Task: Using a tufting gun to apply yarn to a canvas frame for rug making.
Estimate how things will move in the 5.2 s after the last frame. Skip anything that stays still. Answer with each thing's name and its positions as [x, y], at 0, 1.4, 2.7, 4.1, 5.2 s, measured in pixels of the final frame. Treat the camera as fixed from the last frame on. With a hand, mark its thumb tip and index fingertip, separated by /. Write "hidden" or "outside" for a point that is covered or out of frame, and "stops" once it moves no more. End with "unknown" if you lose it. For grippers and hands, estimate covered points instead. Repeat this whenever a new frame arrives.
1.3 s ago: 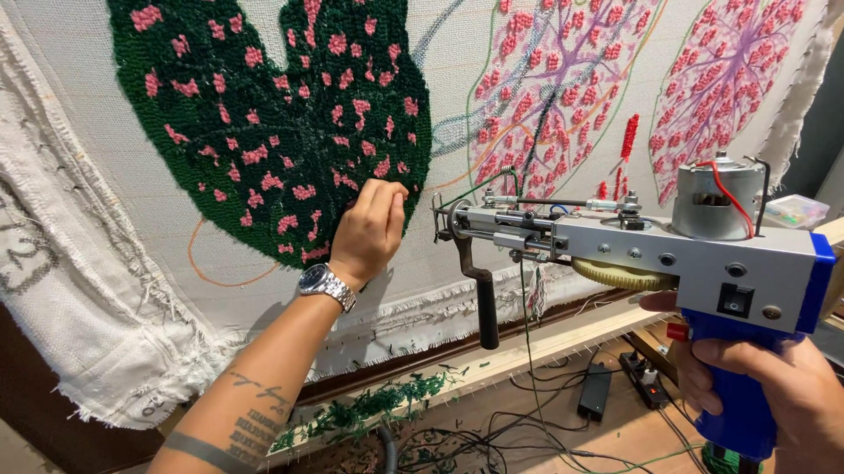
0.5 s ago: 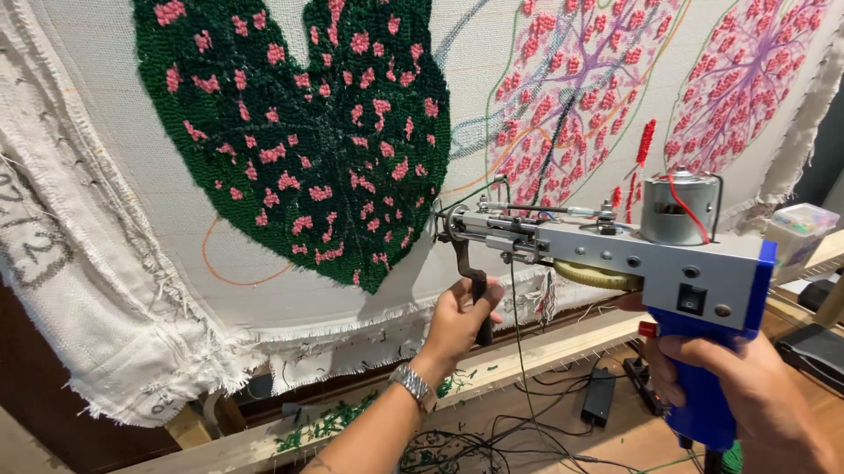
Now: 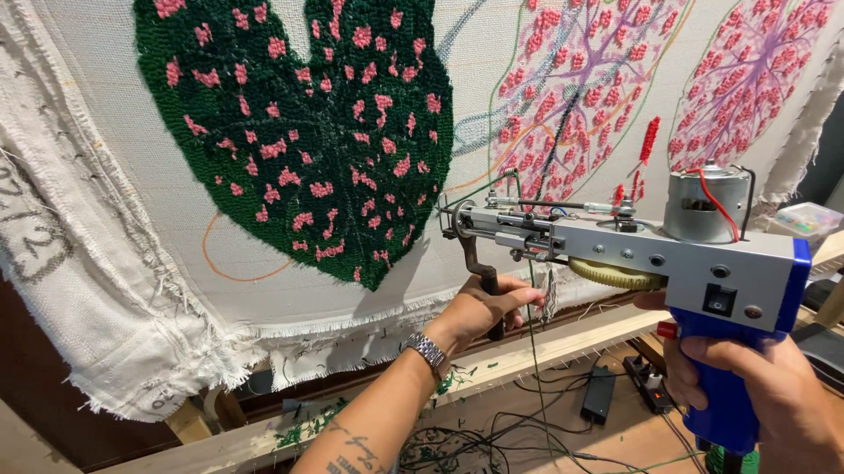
blue and silver tufting gun: [675, 266] [592, 266] [607, 266] [682, 280] [669, 276]
left hand: [534, 292]/[539, 298] [493, 266]/[490, 271] [498, 260]/[499, 249] [536, 297]/[539, 302] [527, 289]/[536, 287]
right hand: [689, 350]/[663, 317] [596, 333]/[581, 310] [615, 335]/[597, 309] [691, 353]/[657, 325] [682, 353]/[647, 326]

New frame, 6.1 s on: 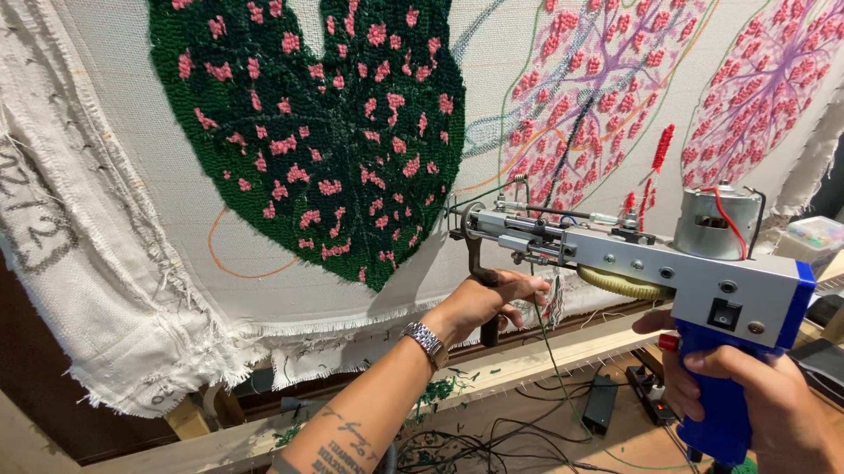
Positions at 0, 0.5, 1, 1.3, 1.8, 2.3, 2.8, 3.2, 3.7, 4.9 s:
blue and silver tufting gun: [682, 278] [635, 273] [596, 278] [592, 273] [605, 272] [775, 287] [802, 291] [734, 300] [712, 299] [701, 346]
left hand: [536, 280]/[545, 291] [523, 270]/[529, 279] [504, 262]/[503, 270] [498, 259]/[499, 265] [503, 252]/[504, 260] [572, 263]/[594, 268] [585, 279]/[598, 280] [531, 328]/[546, 334] [530, 318]/[538, 336] [517, 314]/[500, 348]
right hand: [694, 362]/[654, 329] [649, 354]/[628, 328] [602, 348]/[582, 334] [598, 346]/[582, 334] [607, 344]/[586, 322] [784, 381]/[723, 332] [808, 385]/[736, 359] [758, 374]/[699, 350] [734, 373]/[677, 347] [729, 380]/[707, 357]

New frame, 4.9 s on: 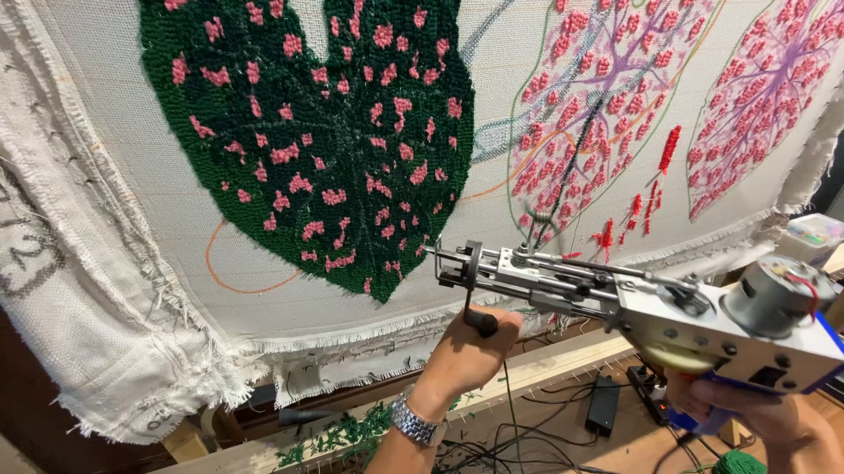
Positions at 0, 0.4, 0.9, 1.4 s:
blue and silver tufting gun: [705, 345] [701, 351] [705, 331] [675, 313]
left hand: [521, 317]/[503, 352] [513, 310]/[500, 340] [522, 309]/[513, 337] [504, 300]/[503, 314]
right hand: [731, 376]/[706, 352] [829, 372]/[785, 348] [750, 377]/[705, 350] [722, 350]/[659, 323]

